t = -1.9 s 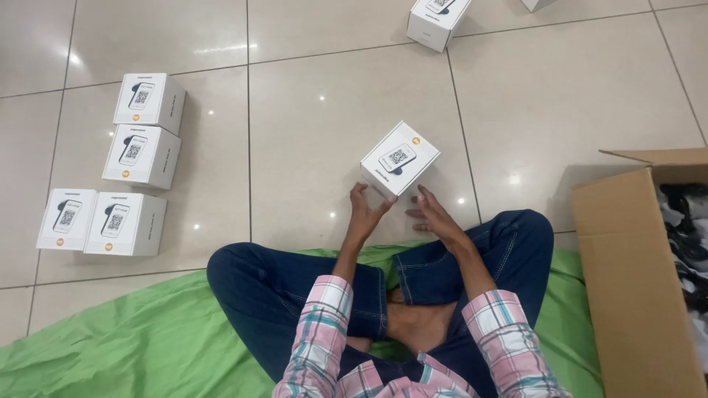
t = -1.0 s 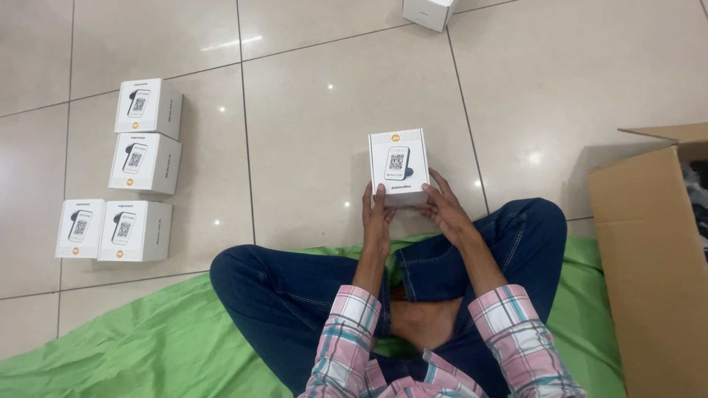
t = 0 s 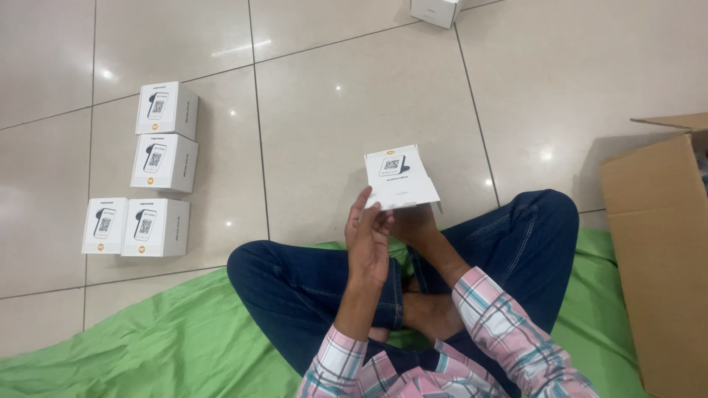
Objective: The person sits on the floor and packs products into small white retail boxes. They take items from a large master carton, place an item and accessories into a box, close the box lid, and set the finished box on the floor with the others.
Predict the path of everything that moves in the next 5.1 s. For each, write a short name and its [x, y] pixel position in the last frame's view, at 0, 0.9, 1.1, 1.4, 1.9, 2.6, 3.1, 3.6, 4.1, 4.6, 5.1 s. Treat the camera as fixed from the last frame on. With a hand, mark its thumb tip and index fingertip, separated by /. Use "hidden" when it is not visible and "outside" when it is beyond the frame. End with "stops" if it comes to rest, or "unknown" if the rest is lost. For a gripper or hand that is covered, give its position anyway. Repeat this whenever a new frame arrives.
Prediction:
white retail box with QR device picture: [400, 188] [382, 191] [378, 194] [381, 200] [384, 204] [388, 204] [386, 203] [383, 186] [368, 188] [373, 193] [370, 198]
white folded cardboard insert: hidden [380, 197] [380, 197] [381, 206] [383, 211] [396, 212] [458, 155] [459, 163] [454, 172] stops
left hand: [379, 209]/[370, 191] [369, 132]/[354, 101] [361, 198]/[348, 165] [370, 225]/[357, 186] [379, 238]/[356, 181] [380, 247]/[364, 191] [394, 232]/[387, 216] [419, 234]/[399, 202] [407, 233]/[392, 201] [401, 201]/[394, 186] outside
right hand: [378, 217]/[381, 196] [376, 226]/[377, 201] [389, 218]/[384, 183] [400, 222]/[382, 179] [396, 228]/[385, 195] [399, 191]/[398, 194] [477, 157]/[481, 136] [465, 179]/[466, 158] [695, 254]/outside outside outside

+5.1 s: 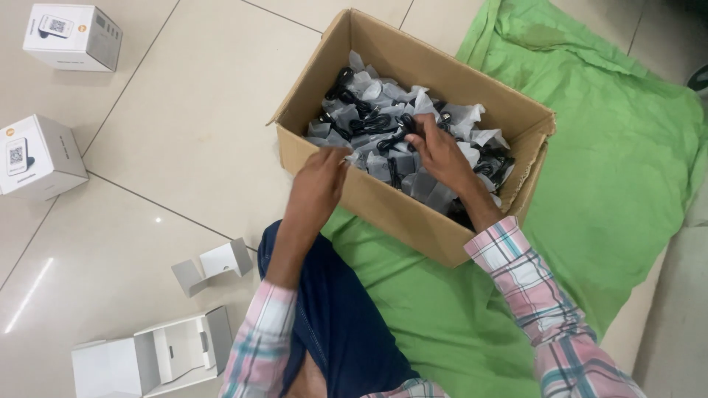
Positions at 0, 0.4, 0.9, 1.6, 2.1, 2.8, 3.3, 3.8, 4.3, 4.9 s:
white retail box with QR device picture: [177, 354] [177, 354] [177, 354] [177, 354] [177, 354] [177, 354] [177, 354] [177, 354] [177, 354] [203, 366]
coiled black cable: [398, 133] [407, 130] [411, 135] outside outside outside outside stops
adapter in translucent wrapper: hidden hidden [320, 157] [216, 355] outside outside outside outside outside [205, 389]
left hand: [345, 165]/[349, 152] [374, 146]/[378, 144] [322, 146]/[321, 133] [225, 359]/[201, 335] outside outside outside outside outside [213, 396]/[182, 393]
right hand: [408, 137]/[416, 122] [409, 143]/[409, 116] [412, 142]/[414, 121] [194, 328]/[182, 312] [189, 391]/[176, 384] [214, 387]/[189, 393] outside/[175, 396] outside/[195, 390] outside [225, 392]/[199, 383]

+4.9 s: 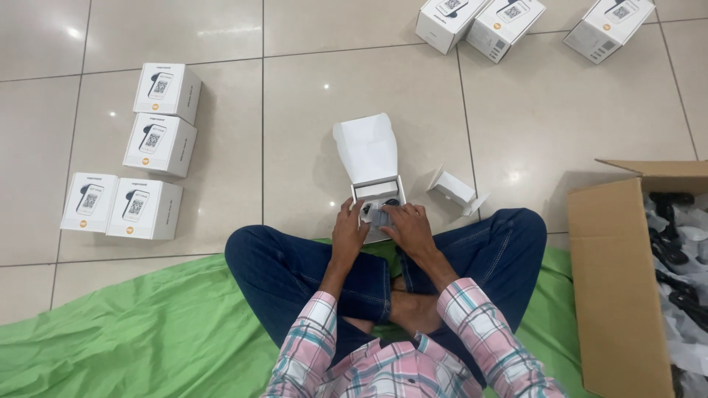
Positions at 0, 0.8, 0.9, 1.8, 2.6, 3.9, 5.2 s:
white folded cardboard insert: [455, 190] [455, 190] [455, 190] [455, 190] [450, 186] [379, 187] [380, 192]
adapter in translucent wrapper: [377, 214] [375, 201] [375, 201] [376, 192] [380, 190] hidden hidden
left hand: [367, 224]/[363, 199] [370, 220]/[359, 185] [374, 222]/[360, 186] [367, 206]/[359, 189] [374, 204]/[365, 186] [351, 165]/[364, 168] [361, 166]/[363, 173]
right hand: [381, 231]/[381, 208] [378, 212]/[381, 192] [378, 210]/[381, 191] [378, 203]/[383, 194] [461, 209]/[466, 191] [394, 157]/[383, 160] [381, 203]/[369, 193]

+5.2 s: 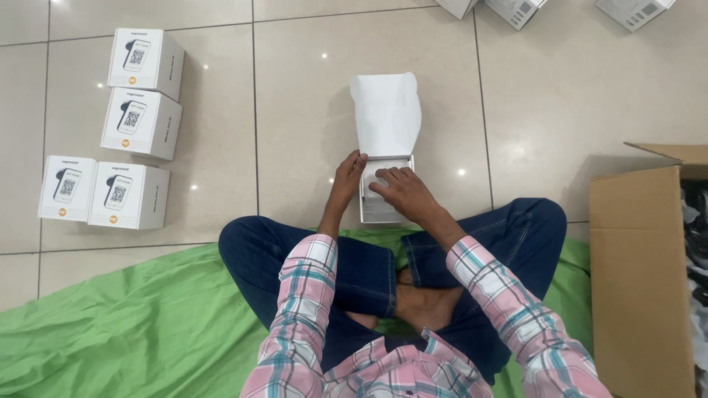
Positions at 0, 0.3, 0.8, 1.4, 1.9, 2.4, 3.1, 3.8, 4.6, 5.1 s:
white retail box with QR device picture: [387, 185] [389, 186] [394, 184] [404, 194] [404, 196] [405, 201] [397, 170] [394, 172] [395, 158] [366, 159]
left hand: [365, 155]/[366, 162] [365, 155]/[370, 155] [370, 169]/[365, 147] [378, 212]/[385, 163] [369, 204]/[385, 165] [386, 218]/[383, 189] [382, 177]/[369, 153] [379, 186]/[365, 177] [374, 195]/[374, 155] [385, 179]/[355, 156]
right hand: [385, 196]/[373, 185] [385, 195]/[377, 184] [422, 187]/[463, 136] [429, 205]/[426, 161] [434, 204]/[423, 162] [431, 215]/[430, 186] [414, 172]/[426, 152] [409, 188]/[422, 169] [413, 196]/[416, 172] [381, 179]/[393, 160]

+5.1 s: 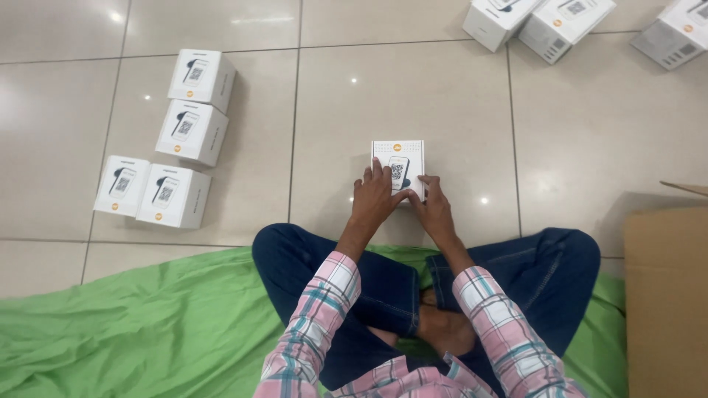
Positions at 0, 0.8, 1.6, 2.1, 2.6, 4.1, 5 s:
white retail box with QR device picture: [397, 170] [200, 185] [188, 182] stops
white retail box with QR device picture: [498, 19] [498, 19] [498, 19] [498, 19] [499, 3] [429, 198] [423, 186]
left hand: [413, 191]/[385, 167] [224, 196]/[198, 172] [405, 214]/[397, 182] [430, 209]/[447, 173] [435, 212]/[447, 175] [407, 215]/[396, 200] [399, 204]/[381, 202]
right hand: [410, 192]/[423, 174] [349, 245]/[339, 230] [547, 192]/[549, 172] [496, 48]/[515, 4] [470, 23]/outside [444, 218]/[457, 198] [428, 225]/[429, 225]

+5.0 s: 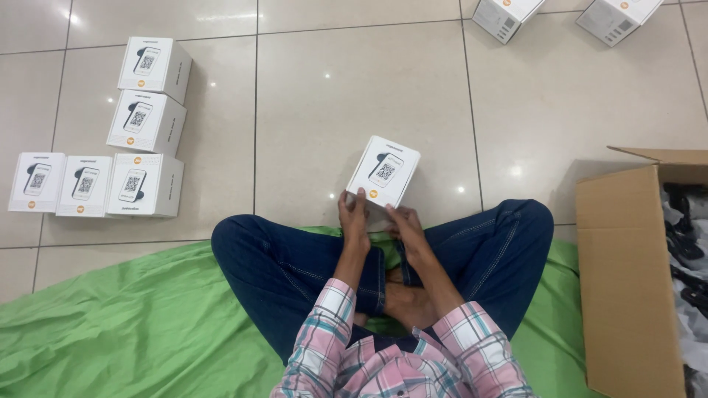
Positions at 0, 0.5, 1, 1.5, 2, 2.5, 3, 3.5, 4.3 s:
left hand: [361, 190]/[345, 191] [350, 150]/[353, 132] [354, 133]/[363, 119] [376, 137]/[375, 126] [385, 139]/[385, 132] [356, 192]/[363, 200] [368, 183]/[348, 176] [358, 213]/[372, 173] [328, 118]/[326, 114]
right hand: [390, 207]/[393, 209] [415, 200]/[419, 198] [381, 186]/[384, 191] [373, 198]/[375, 207] [380, 197]/[379, 203] [383, 190]/[376, 196] [394, 202]/[406, 197] [382, 220]/[393, 191] [355, 220]/[367, 188]

